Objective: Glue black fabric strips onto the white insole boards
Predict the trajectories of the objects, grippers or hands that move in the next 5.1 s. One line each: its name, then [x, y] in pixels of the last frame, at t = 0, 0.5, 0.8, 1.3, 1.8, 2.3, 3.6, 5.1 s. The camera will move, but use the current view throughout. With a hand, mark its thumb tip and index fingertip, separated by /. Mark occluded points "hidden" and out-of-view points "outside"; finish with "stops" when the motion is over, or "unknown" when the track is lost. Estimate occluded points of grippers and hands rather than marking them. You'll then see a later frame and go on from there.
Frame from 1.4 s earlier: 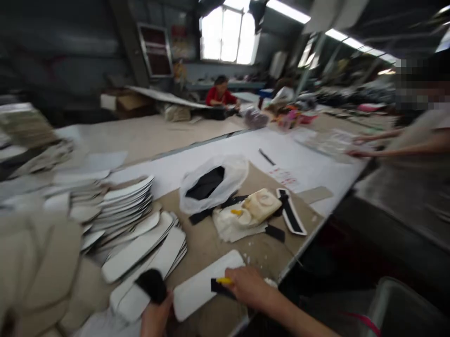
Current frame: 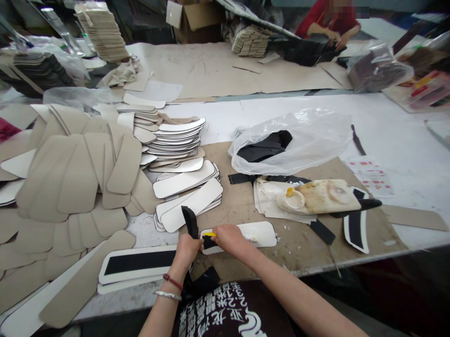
yellow-handled glue brush: [222, 236] [246, 246] [276, 235] [272, 229] [272, 228] [272, 227] [305, 246] [280, 249]
bundle of black fabric strips: [191, 232] [193, 230] [193, 227] [196, 227] [197, 226] [197, 225] [186, 240] [142, 264]
white insole board: [239, 237] [239, 237] [239, 237] [239, 237] [239, 237] [239, 237] [245, 243] [219, 251]
black fabric strip: [222, 244] [231, 245] [235, 238] [232, 237] [232, 237] [232, 237] [241, 239] [219, 246]
left hand: [203, 240]/[202, 243] [203, 238]/[201, 245] [204, 236]/[202, 247] [207, 236]/[204, 248] [208, 233]/[204, 246] [208, 234]/[204, 246] [209, 240]/[204, 241] [162, 259]/[165, 240]
right hand: [213, 238]/[216, 236] [237, 247]/[239, 244] [269, 235]/[270, 236] [267, 230]/[267, 229] [266, 229]/[266, 229] [266, 229]/[267, 229] [285, 238]/[288, 244] [262, 238]/[265, 251]

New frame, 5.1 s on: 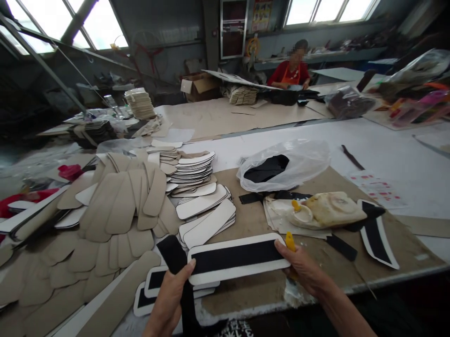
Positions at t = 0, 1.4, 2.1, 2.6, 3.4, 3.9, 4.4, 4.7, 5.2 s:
yellow-handled glue brush: [290, 251] [230, 204] [295, 237] [322, 204] [328, 234] [257, 256] [291, 248] [303, 249] [286, 265]
bundle of black fabric strips: [178, 266] hidden [208, 253] [226, 244] [219, 248] stops
white insole board: [238, 258] [178, 275] stops
black fabric strip: [238, 256] [179, 275] stops
white insole board: [210, 224] [205, 226] [254, 249] [254, 250] [263, 250] stops
right hand: [273, 241]/[279, 256] [226, 205]/[230, 203] [293, 232]/[292, 235] [326, 202]/[322, 207] [321, 224]/[316, 230] [252, 249]/[254, 254] [285, 243]/[284, 246] [295, 243]/[293, 244] [280, 258]/[278, 261]

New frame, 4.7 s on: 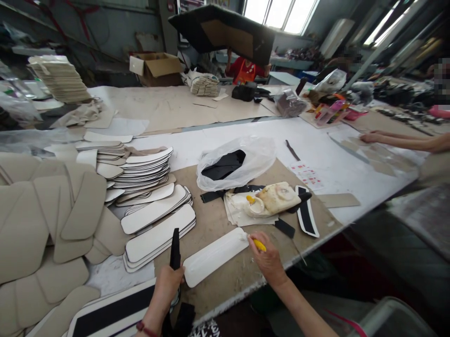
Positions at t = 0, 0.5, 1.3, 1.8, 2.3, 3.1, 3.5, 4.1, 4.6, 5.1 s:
yellow-handled glue brush: [257, 243] [241, 265] [223, 249] [229, 251] [269, 236] [196, 261] [197, 260] [246, 241] [244, 236] [243, 235]
bundle of black fabric strips: [175, 259] [175, 260] [197, 269] [195, 279] [210, 289] [171, 274] [173, 270] [175, 268] stops
black fabric strip: hidden hidden [209, 264] [213, 262] [262, 255] [211, 266] [211, 265] [216, 256] stops
left hand: [184, 266]/[183, 272] [184, 265]/[184, 276] [216, 269]/[218, 276] [218, 275]/[219, 278] [221, 306]/[224, 311] [186, 276]/[189, 281] [186, 269]/[191, 280] [189, 267]/[193, 285] [191, 266]/[195, 285] [192, 265]/[195, 285]
right hand: [250, 239]/[248, 240] [236, 259]/[234, 262] [209, 253]/[214, 259] [215, 249]/[217, 254] [253, 234]/[255, 237] [194, 260]/[192, 263] [192, 265]/[194, 261] [240, 244]/[243, 244] [237, 240]/[242, 238] [237, 239]/[242, 237]

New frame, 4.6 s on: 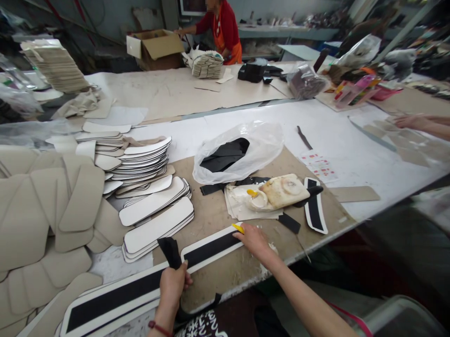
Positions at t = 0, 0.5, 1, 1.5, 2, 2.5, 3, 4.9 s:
yellow-handled glue brush: [243, 231] [243, 230] [252, 226] [263, 229] [240, 247] [199, 258] [174, 263] [206, 236]
bundle of black fabric strips: [173, 259] [174, 258] [176, 256] [172, 261] [94, 317] outside outside hidden
white insole board: [213, 247] [213, 247] [218, 243] [222, 246] [171, 285] [112, 315] [96, 316] [113, 301]
black fabric strip: [213, 248] [213, 248] [216, 245] [222, 246] [184, 273] [140, 295] [113, 306] [113, 301]
left hand: [188, 260]/[190, 278] [188, 258]/[191, 278] [190, 257]/[192, 277] [189, 256]/[189, 277] [123, 302]/outside outside outside unknown
right hand: [236, 234]/[241, 233] [236, 233]/[241, 232] [242, 230]/[250, 226] [250, 230]/[258, 235] [222, 247]/[227, 254] [184, 258]/[189, 261] [159, 270]/[171, 275] [203, 228]/[201, 235]

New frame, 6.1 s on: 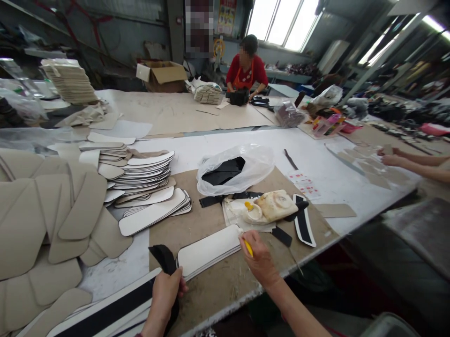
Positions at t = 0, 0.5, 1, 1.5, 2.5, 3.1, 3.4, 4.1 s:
yellow-handled glue brush: [247, 244] [243, 253] [229, 251] [233, 256] [197, 252] [197, 251] [224, 251] [235, 231]
bundle of black fabric strips: [167, 267] [186, 274] [206, 271] [202, 269] [172, 283] [174, 276] [173, 272] [172, 266]
black fabric strip: hidden hidden [208, 262] [215, 260] [204, 258] [207, 256] [208, 257] [208, 249]
left hand: [183, 266]/[185, 283] [201, 266]/[205, 275] [222, 266]/[224, 279] [219, 263]/[221, 267] [177, 269]/[180, 271] [180, 263]/[182, 277] [181, 264]/[182, 279] [183, 262]/[185, 280]
right hand: [243, 239]/[241, 244] [240, 235]/[233, 244] [214, 255]/[220, 264] [219, 256]/[224, 265] [194, 253]/[194, 252] [193, 252]/[190, 252] [220, 254]/[222, 253] [229, 233]/[235, 233]

